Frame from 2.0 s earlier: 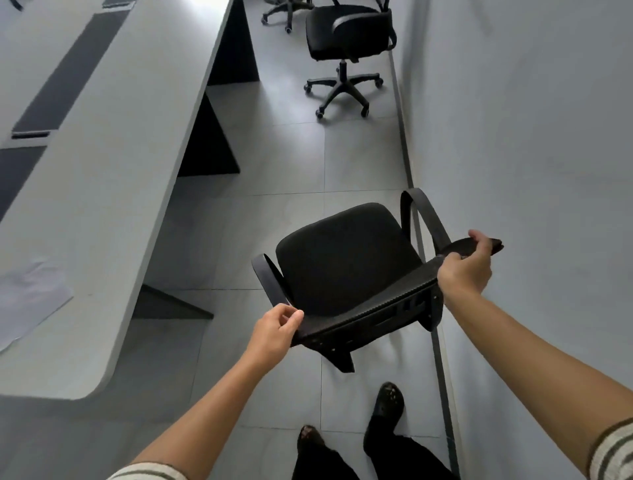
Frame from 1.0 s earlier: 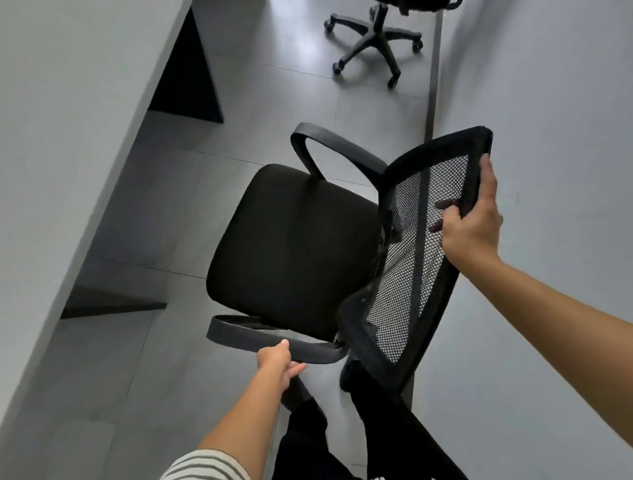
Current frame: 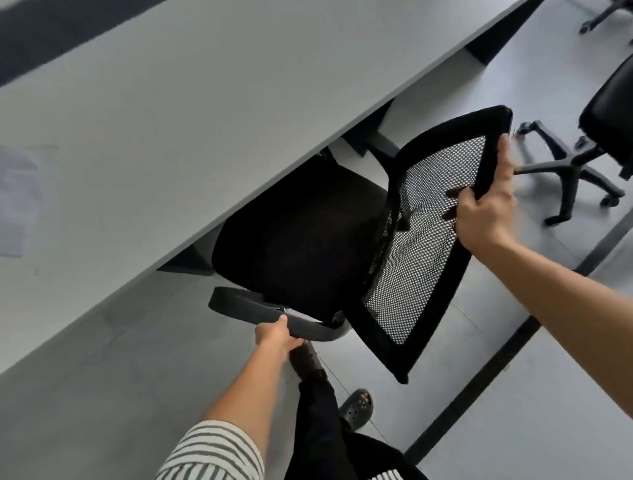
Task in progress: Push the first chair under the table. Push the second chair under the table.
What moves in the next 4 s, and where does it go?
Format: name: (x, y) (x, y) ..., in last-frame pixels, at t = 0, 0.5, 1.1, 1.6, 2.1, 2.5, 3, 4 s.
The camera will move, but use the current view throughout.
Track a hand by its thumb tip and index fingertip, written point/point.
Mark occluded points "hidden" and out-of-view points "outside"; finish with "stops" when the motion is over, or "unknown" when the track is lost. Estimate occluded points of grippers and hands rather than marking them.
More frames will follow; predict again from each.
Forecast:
black mesh office chair: (356, 247) (371, 202) (366, 186) (325, 200) (327, 189) (323, 192) (323, 192) hidden
left hand: (288, 320)/(280, 326) (271, 247)/(260, 256) (344, 230)/(352, 233) (230, 221)/(232, 216) (249, 207)/(252, 206) (266, 228)/(253, 220) (467, 213)/(472, 205) outside
right hand: (472, 192)/(506, 139) (446, 118)/(480, 66) (472, 32)/(482, 29) (432, 107)/(428, 117) (431, 64)/(428, 70) (464, 97)/(459, 91) outside outside

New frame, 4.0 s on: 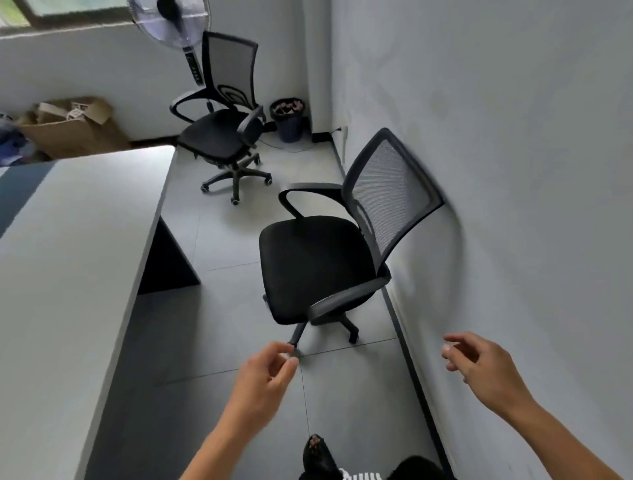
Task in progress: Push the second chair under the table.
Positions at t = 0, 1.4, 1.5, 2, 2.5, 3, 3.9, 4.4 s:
black mesh office chair: (341, 247) (341, 243) (339, 247) (342, 255) (325, 265) (294, 258) (208, 272) (184, 310)
left hand: (296, 363)/(301, 359) (393, 195)/(385, 196) (403, 207)/(392, 204) (402, 249)/(395, 238) (315, 284)/(323, 267) (269, 284)/(280, 267) (157, 318)/(169, 291) (150, 358)/(145, 340)
right hand: (444, 350)/(441, 342) (395, 246)/(402, 243) (392, 261)/(395, 250) (442, 214)/(439, 197) (386, 258)/(378, 253) (343, 250)/(335, 248) (249, 242)/(239, 241) (219, 264)/(204, 251)

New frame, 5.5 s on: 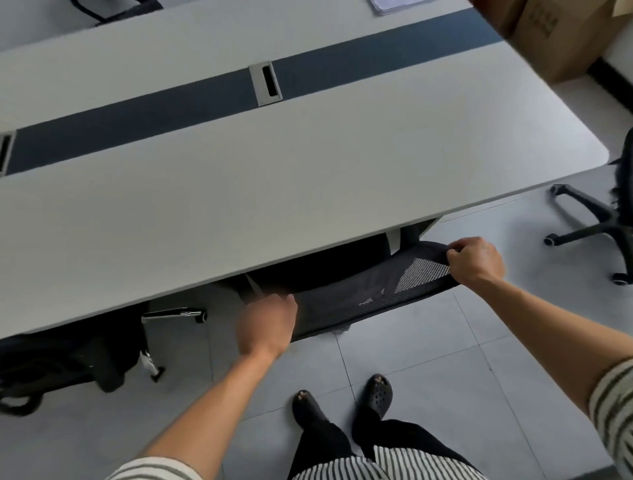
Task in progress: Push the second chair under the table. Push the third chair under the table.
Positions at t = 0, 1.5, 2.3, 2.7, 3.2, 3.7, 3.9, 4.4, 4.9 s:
black mesh office chair: (356, 287) (303, 279) stops
black mesh office chair: (613, 203) (613, 203) (613, 203) (613, 203) (613, 203) outside outside outside outside
left hand: (289, 295)/(283, 318) (399, 342)/(401, 343) outside outside outside outside outside outside outside
right hand: (452, 254)/(444, 250) (581, 385)/(569, 381) outside outside outside outside outside outside outside

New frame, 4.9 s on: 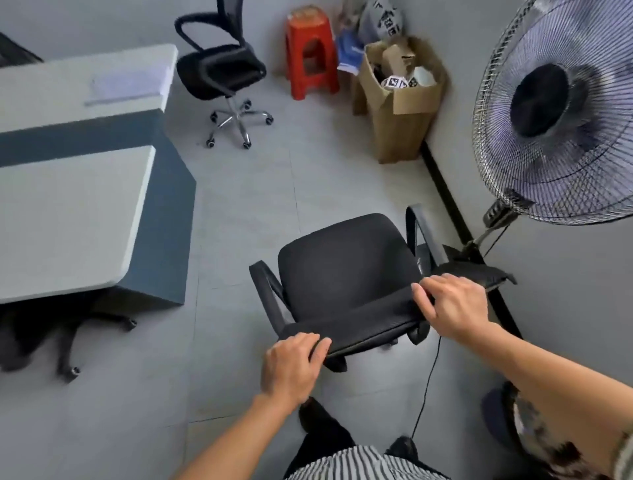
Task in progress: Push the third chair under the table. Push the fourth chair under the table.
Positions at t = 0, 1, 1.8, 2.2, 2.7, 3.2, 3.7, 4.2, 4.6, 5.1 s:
black mesh office chair: (356, 287) (280, 224) (232, 181) (219, 173) (218, 178) (221, 182) (214, 177) (212, 174) (203, 112) (203, 112)
left hand: (326, 339)/(319, 339) (236, 212)/(235, 236) (171, 146)/(178, 168) (158, 139)/(164, 156) (182, 145)/(192, 150) (208, 132)/(220, 131) (194, 126)/(204, 126) (202, 91)/(203, 96) (238, 20)/(239, 22) outside
right hand: (417, 282)/(432, 303) (302, 165)/(318, 177) (226, 106)/(239, 115) (208, 99)/(221, 108) (237, 76)/(238, 83) (215, 67)/(215, 75) (206, 69)/(204, 74) (214, 50)/(215, 57) (278, 17)/(277, 20) outside

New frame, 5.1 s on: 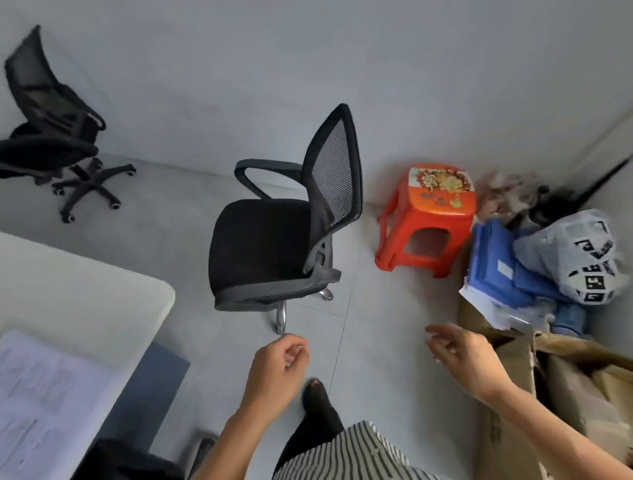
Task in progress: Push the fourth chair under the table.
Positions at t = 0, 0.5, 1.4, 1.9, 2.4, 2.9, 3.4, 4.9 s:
black mesh office chair with chrome base: (282, 238) (287, 224) (292, 229) (252, 212) (228, 203) (189, 182) (144, 182) (16, 170)
left hand: (306, 351)/(311, 349) (367, 169)/(350, 164) (330, 188)/(325, 217) (261, 179)/(267, 195) (231, 166)/(237, 181) (192, 144)/(203, 154) (148, 134)/(159, 142) (13, 150)/(30, 141)
right hand: (427, 343)/(423, 336) (435, 221)/(433, 218) (350, 150)/(358, 161) (289, 127)/(300, 137) (253, 117)/(260, 126) (200, 98)/(210, 105) (145, 95)/(155, 102) outside/(7, 120)

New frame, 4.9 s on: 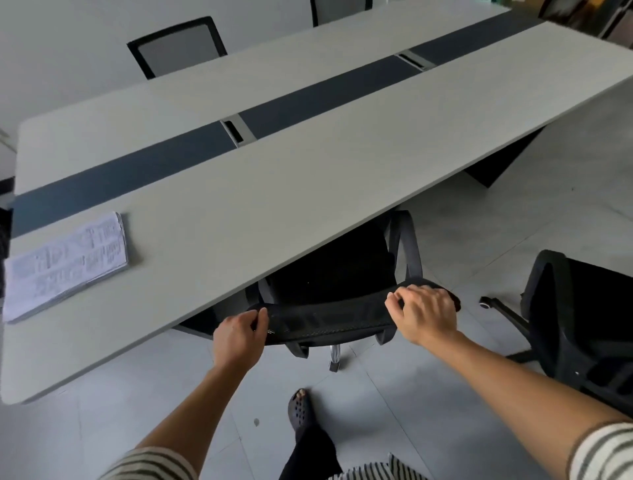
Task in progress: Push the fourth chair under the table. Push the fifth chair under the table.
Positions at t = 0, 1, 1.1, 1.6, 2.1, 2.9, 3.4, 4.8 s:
black mesh office chair with chrome base: (341, 292) (334, 267) (334, 267) (301, 270) (300, 264) (295, 265) stops
black mesh office chair: (584, 322) (584, 322) (584, 322) (584, 322) (584, 322) (584, 322) (584, 322) (631, 284)
left hand: (263, 310)/(252, 338) (275, 307)/(273, 303) (276, 310)/(274, 306) (224, 301)/(224, 300) (235, 284)/(236, 276) (490, 346)/(502, 341) outside outside
right hand: (395, 295)/(406, 311) (426, 224)/(427, 227) (419, 218)/(419, 221) (379, 221)/(375, 224) (374, 228)/(378, 225) outside outside outside

